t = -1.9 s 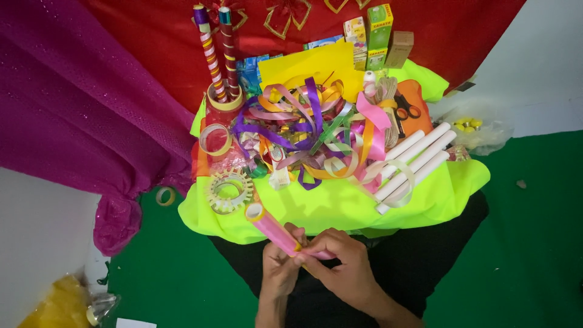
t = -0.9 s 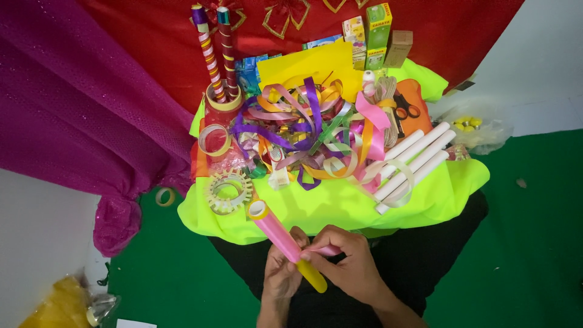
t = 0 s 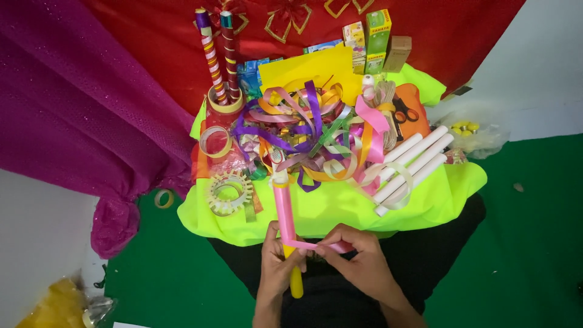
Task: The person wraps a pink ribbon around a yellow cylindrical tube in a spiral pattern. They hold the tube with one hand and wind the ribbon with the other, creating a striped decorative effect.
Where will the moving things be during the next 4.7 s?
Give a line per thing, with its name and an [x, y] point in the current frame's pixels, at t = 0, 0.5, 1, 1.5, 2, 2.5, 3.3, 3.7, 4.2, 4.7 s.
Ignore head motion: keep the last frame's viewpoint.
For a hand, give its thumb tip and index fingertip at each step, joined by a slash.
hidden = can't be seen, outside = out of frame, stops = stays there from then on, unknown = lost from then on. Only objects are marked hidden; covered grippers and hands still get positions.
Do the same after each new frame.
yellow tube: [289, 237] [282, 246] [277, 247] [279, 250] [276, 253] [279, 256] [281, 255] [301, 247] [307, 248] [306, 272]
pink ribbon: [291, 239] [304, 244] [326, 237] [341, 231] [356, 232] [368, 232] [377, 220] [349, 222] [386, 201] [346, 257]
left hand: [306, 247]/[293, 229] [288, 258]/[292, 226] [273, 247]/[291, 219] [273, 240]/[290, 225] [272, 237]/[280, 231] [268, 231]/[282, 227] [293, 233]/[283, 215] [319, 244]/[305, 232] [324, 249]/[313, 231] [314, 257]/[321, 235]
right hand: [317, 248]/[319, 251] [359, 241]/[360, 241] [391, 233]/[395, 234] [420, 226]/[421, 225] [446, 229]/[447, 226] [466, 225]/[468, 224] [456, 214]/[485, 201] [323, 248]/[336, 220] [318, 250]/[330, 227] [329, 240]/[327, 225]

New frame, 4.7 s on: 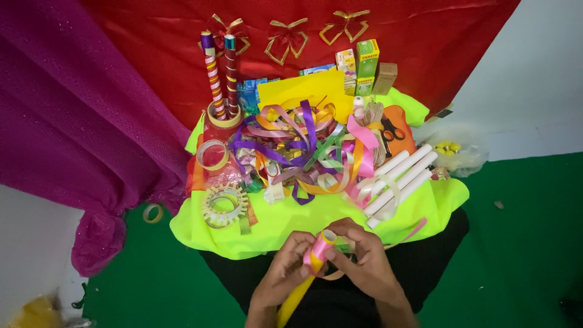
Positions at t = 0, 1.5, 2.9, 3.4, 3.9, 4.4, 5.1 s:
yellow tube: [303, 281] [303, 256] [301, 271] stops
pink ribbon: [342, 266] [322, 243] [315, 243] [312, 245] [311, 243] [310, 245] [307, 241]
left hand: [311, 265]/[318, 244] [316, 252]/[312, 231] [304, 249]/[315, 234] [312, 257]/[320, 234] [306, 250]/[309, 235] [303, 251]/[312, 232] [301, 247]/[306, 229]
right hand: [325, 249]/[323, 235] [322, 249]/[326, 224] [317, 253]/[322, 261] [316, 255]/[323, 264] [317, 254]/[326, 264] [316, 248]/[323, 257] [314, 246]/[324, 255]

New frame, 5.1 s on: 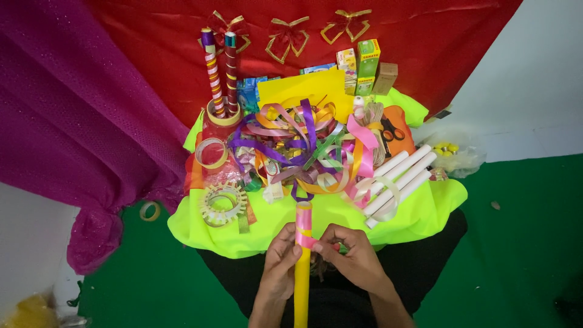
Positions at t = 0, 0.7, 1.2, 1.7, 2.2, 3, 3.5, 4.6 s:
yellow tube: [302, 268] [305, 270] [305, 266] [306, 267] [308, 260] [306, 260] [307, 258] [311, 253]
pink ribbon: [306, 240] [307, 240] [310, 241] [309, 240] [312, 237] [308, 232] [309, 232] [313, 228]
left hand: [300, 246]/[305, 227] [300, 244]/[307, 226] [303, 248]/[309, 238] [314, 258]/[310, 239] [309, 248]/[317, 243] [308, 249]/[312, 232] [322, 255]/[319, 229] [321, 257]/[321, 238]

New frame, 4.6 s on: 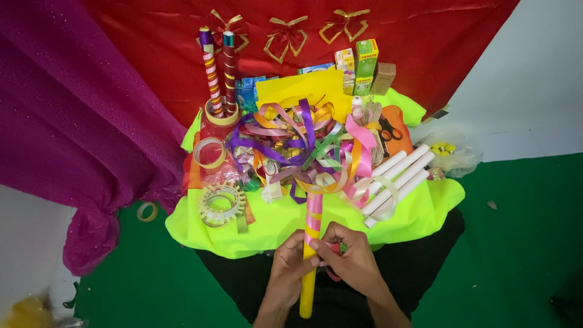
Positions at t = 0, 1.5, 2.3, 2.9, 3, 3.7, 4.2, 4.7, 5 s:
yellow tube: [311, 252] [310, 253] [310, 249] [307, 249] [309, 245] [308, 248] [312, 241] stops
left hand: [321, 257]/[320, 238] [318, 258]/[317, 243] [321, 257]/[318, 238] [308, 254]/[310, 245] [309, 252]/[314, 244] [313, 260]/[317, 232] [319, 258]/[314, 242] [310, 253]/[314, 240] [308, 249]/[314, 239]

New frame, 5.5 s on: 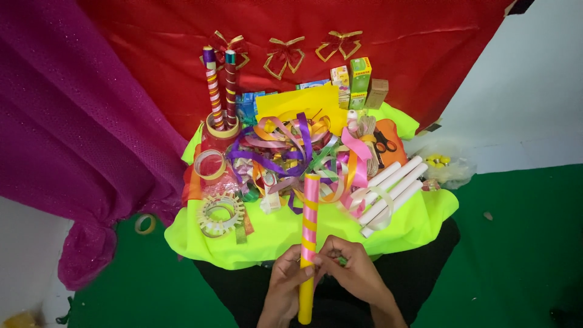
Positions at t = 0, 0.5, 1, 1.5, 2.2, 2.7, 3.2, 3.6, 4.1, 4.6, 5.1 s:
yellow tube: [309, 249] [311, 244] [306, 242] [307, 239] [309, 240] [310, 237] [314, 235] [308, 237] [296, 237] [288, 247] [287, 254]
pink ribbon: [310, 228] [313, 226] [306, 226] [308, 224] [310, 223] [311, 222] [315, 222] [307, 225] [290, 226] [281, 236] [280, 246]
left hand: [315, 266]/[314, 249] [319, 268]/[315, 253] [311, 263]/[310, 244] [303, 259]/[310, 244] [311, 267]/[312, 253] [313, 264]/[316, 250] [309, 265]/[317, 255] [316, 271]/[316, 256] [311, 266]/[314, 246] [303, 260]/[309, 257] [301, 273]/[316, 260]
right hand: [312, 258]/[319, 264] [310, 256]/[319, 264] [315, 260]/[324, 267] [312, 259]/[324, 267] [313, 261]/[320, 268] [311, 261]/[320, 268] [311, 262]/[321, 268] [313, 264]/[324, 272] [314, 261]/[329, 268] [310, 272]/[324, 275] [315, 279]/[327, 277]

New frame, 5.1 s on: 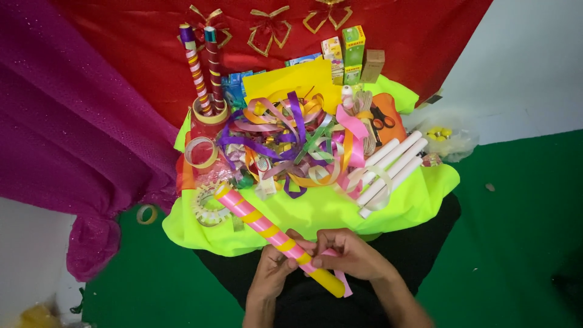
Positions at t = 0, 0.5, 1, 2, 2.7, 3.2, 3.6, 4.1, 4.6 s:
yellow tube: [281, 241] [275, 237] [280, 238] [274, 237] [277, 233] [273, 236] [269, 229] [267, 235] [268, 229]
pink ribbon: [274, 233] [268, 233] [272, 230] [266, 230] [270, 227] [266, 231] [264, 225] [262, 231] [264, 226]
left hand: [296, 259]/[312, 244] [300, 250]/[300, 238] [297, 256]/[303, 229] [302, 253]/[301, 242] [308, 257]/[311, 246] [306, 261]/[310, 248] [312, 249]/[311, 246] [309, 260]/[310, 248] [314, 253]/[311, 247]

